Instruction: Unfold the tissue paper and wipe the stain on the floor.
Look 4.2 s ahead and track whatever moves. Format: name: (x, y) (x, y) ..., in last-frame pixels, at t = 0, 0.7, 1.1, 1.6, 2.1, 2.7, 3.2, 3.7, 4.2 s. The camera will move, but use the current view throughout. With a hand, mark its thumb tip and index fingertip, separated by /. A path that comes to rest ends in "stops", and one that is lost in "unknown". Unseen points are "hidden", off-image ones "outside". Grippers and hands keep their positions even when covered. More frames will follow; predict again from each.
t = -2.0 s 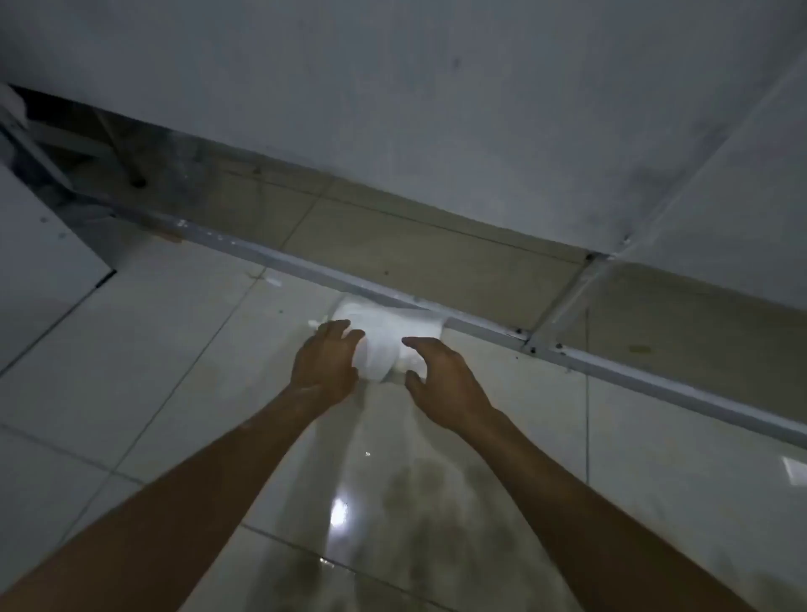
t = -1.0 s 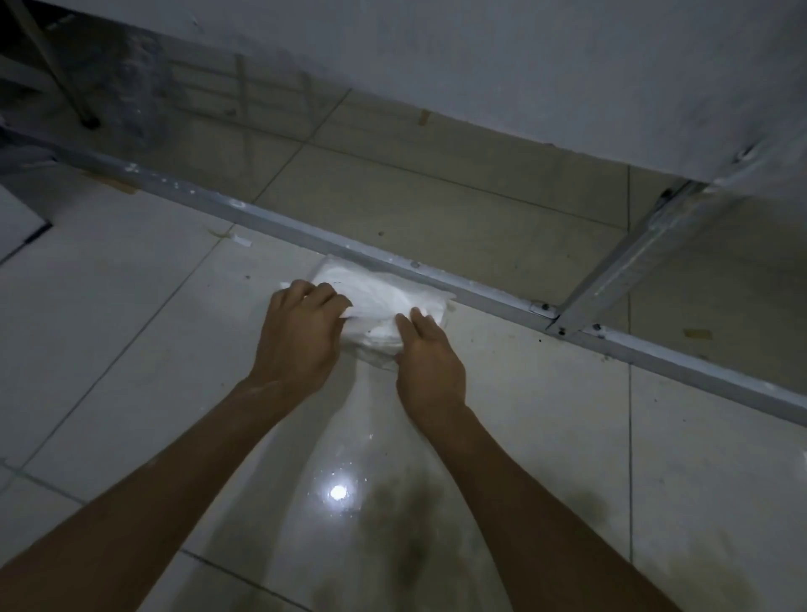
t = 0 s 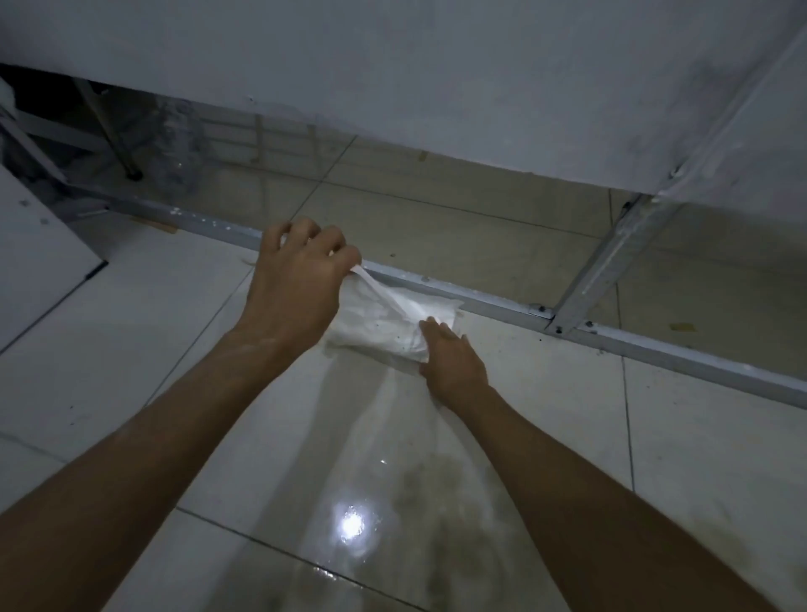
white tissue sheet: (378, 293) (416, 277) (390, 454) outside outside outside outside (366, 591) (369, 587)
left hand: (315, 273)/(336, 262) (395, 262)/(404, 283) (279, 488)/(317, 463) outside outside outside outside outside outside
right hand: (429, 359)/(425, 313) (416, 298)/(454, 267) (421, 503)/(433, 447) outside outside outside outside/(485, 582) outside outside

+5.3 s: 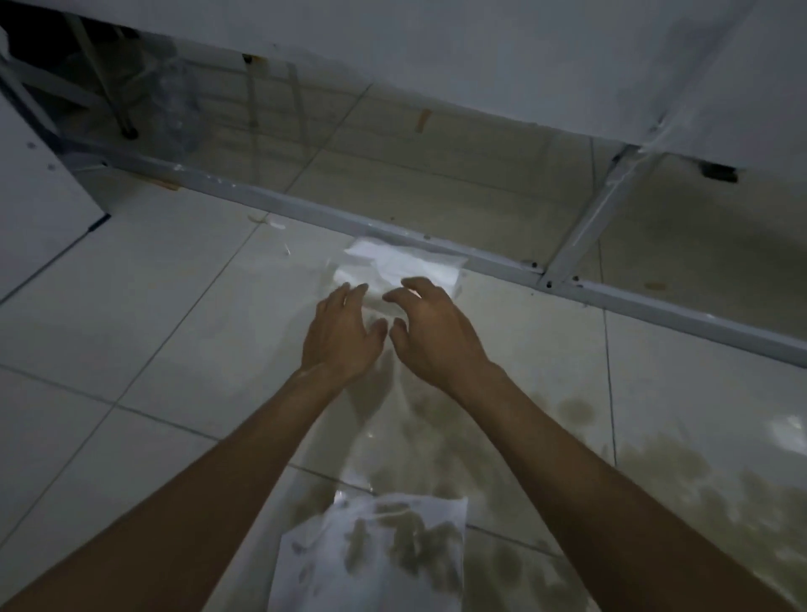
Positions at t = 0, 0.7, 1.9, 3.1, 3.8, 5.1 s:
white tissue sheet: (376, 555) (376, 555) (376, 555) (376, 555) (336, 545) (344, 555)
white tissue sheet: (391, 261) (369, 261) (459, 375) (521, 594) outside (505, 602)
left hand: (382, 317)/(360, 280) (392, 290)/(321, 264) (367, 380)/(435, 395) (448, 600)/(457, 524) (411, 584)/(379, 519) outside/(460, 553)
right hand: (397, 321)/(387, 290) (393, 244)/(389, 249) (549, 385)/(542, 382) outside/(623, 607) outside/(466, 538) (513, 608)/(551, 549)

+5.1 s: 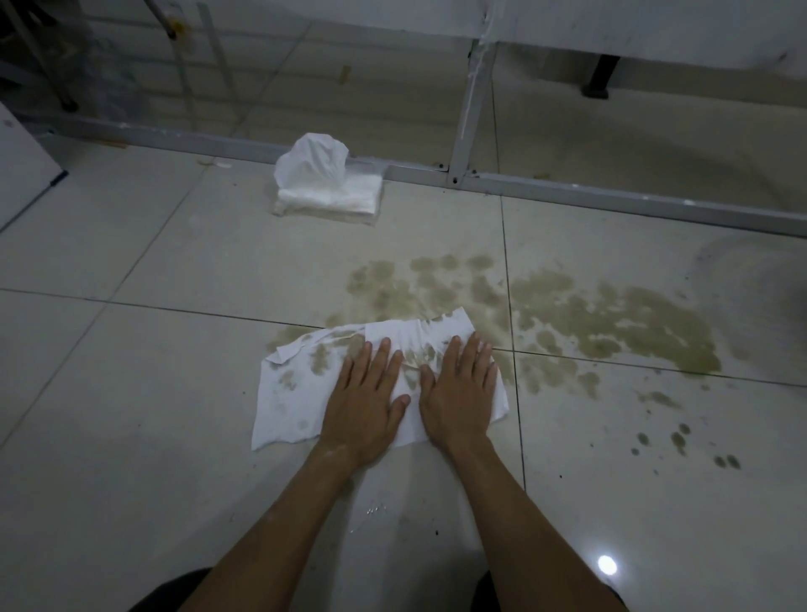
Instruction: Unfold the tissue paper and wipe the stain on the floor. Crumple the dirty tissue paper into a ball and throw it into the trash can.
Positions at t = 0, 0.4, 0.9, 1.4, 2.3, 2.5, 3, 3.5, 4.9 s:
white tissue sheet: (315, 385) (313, 382) (315, 388) (313, 385) (344, 373) (345, 377) (365, 377) (390, 376) (284, 451)
white tissue sheet: (431, 376) (437, 374) (438, 377) (435, 378) (410, 372) (401, 376) (398, 369) (410, 374) hidden
left hand: (406, 390)/(394, 346) (391, 379)/(375, 341) (343, 372)/(314, 345) (330, 378)/(285, 351) (366, 386)/(359, 351) (365, 383)/(323, 345) (385, 384)/(351, 341) (413, 373)/(374, 330) (256, 404)/(259, 371)
right hand: (429, 362)/(461, 339) (419, 354)/(449, 325) (402, 364)/(415, 340) (411, 363)/(452, 347) (380, 382)/(400, 348) (416, 370)/(442, 342) (407, 381)/(411, 352) (470, 349)/(473, 321) (345, 463)/(305, 422)

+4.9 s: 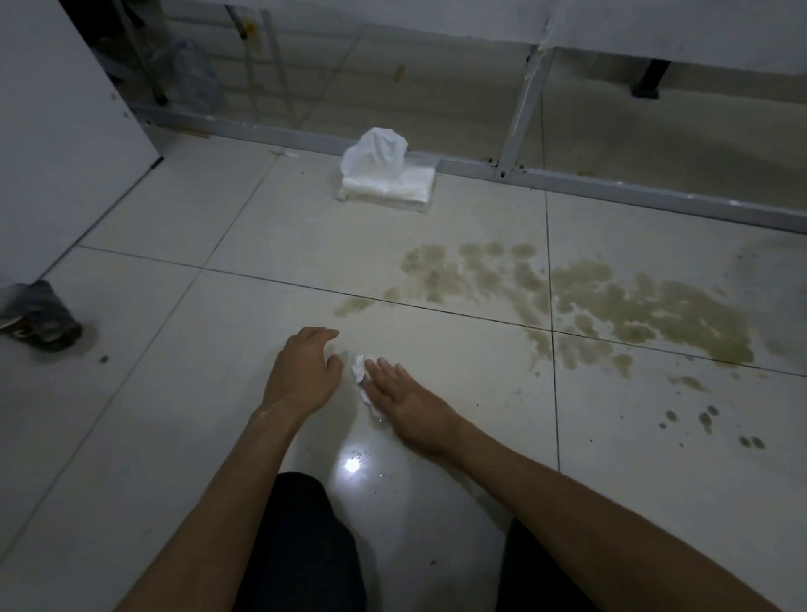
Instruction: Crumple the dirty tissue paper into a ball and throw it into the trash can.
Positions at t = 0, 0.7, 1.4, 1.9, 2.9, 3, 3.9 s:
white tissue sheet: (368, 382) (405, 423) (460, 358) (462, 359) (319, 309) (324, 305) (413, 271)
left hand: (332, 354)/(333, 329) (349, 366)/(353, 342) (374, 368)/(378, 345) (370, 327)/(369, 307) (320, 301)/(309, 282) (327, 300)/(315, 284) (344, 318)/(335, 294)
right hand: (398, 414)/(367, 377) (384, 486)/(359, 424) (462, 398)/(459, 350) (484, 393)/(461, 360) (328, 328)/(318, 302) (333, 318)/(326, 290) (423, 295)/(415, 268)

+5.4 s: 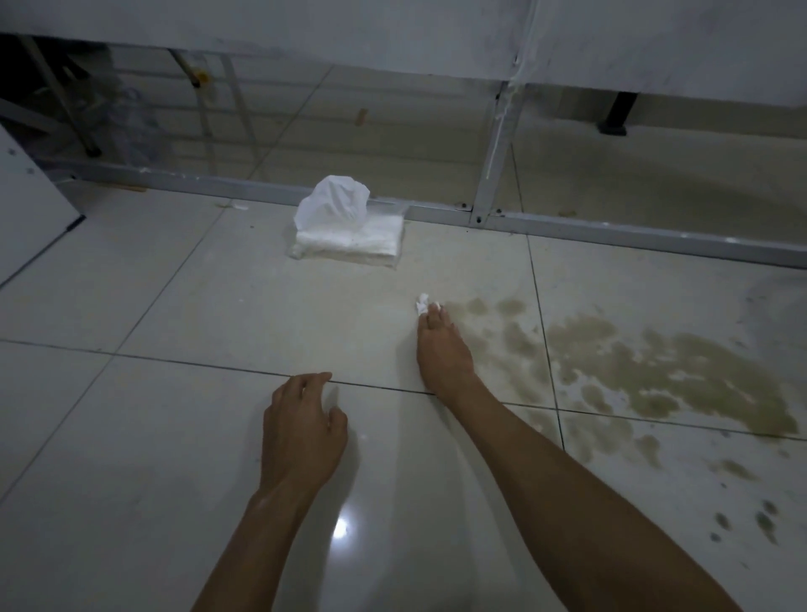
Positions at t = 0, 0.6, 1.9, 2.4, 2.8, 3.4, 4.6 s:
white tissue sheet: (426, 307) (395, 328) (456, 365) (461, 308) (503, 300) (498, 417) (513, 388)
left hand: (330, 411)/(325, 379) (343, 406)/(339, 374) (412, 392)/(409, 357) (428, 384)/(421, 352) (417, 394)/(413, 365) (453, 437)/(447, 400) (454, 445)/(451, 409)
right hand: (440, 333)/(434, 302) (411, 342)/(400, 320) (482, 395)/(453, 372) (486, 326)/(462, 298) (512, 322)/(495, 293) (536, 465)/(495, 439) (538, 423)/(512, 410)

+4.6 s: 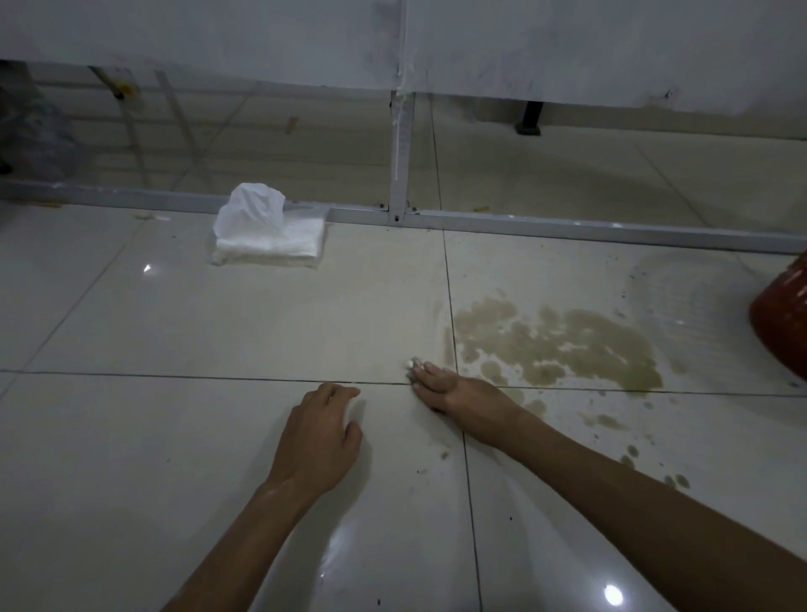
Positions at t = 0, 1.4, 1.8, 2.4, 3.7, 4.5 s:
white tissue sheet: (416, 370) (380, 463) (309, 488) (319, 537) (114, 454) (155, 339)
left hand: (351, 423)/(355, 393) (301, 446)/(305, 407) (221, 457)/(226, 417) (192, 483)/(202, 446) (70, 432)/(74, 402) (40, 423)/(40, 402)
right hand: (435, 398)/(418, 390) (370, 490)/(365, 457) (325, 504)/(316, 486) (337, 531)/(338, 534) (125, 477)/(129, 473) (130, 367)/(150, 332)

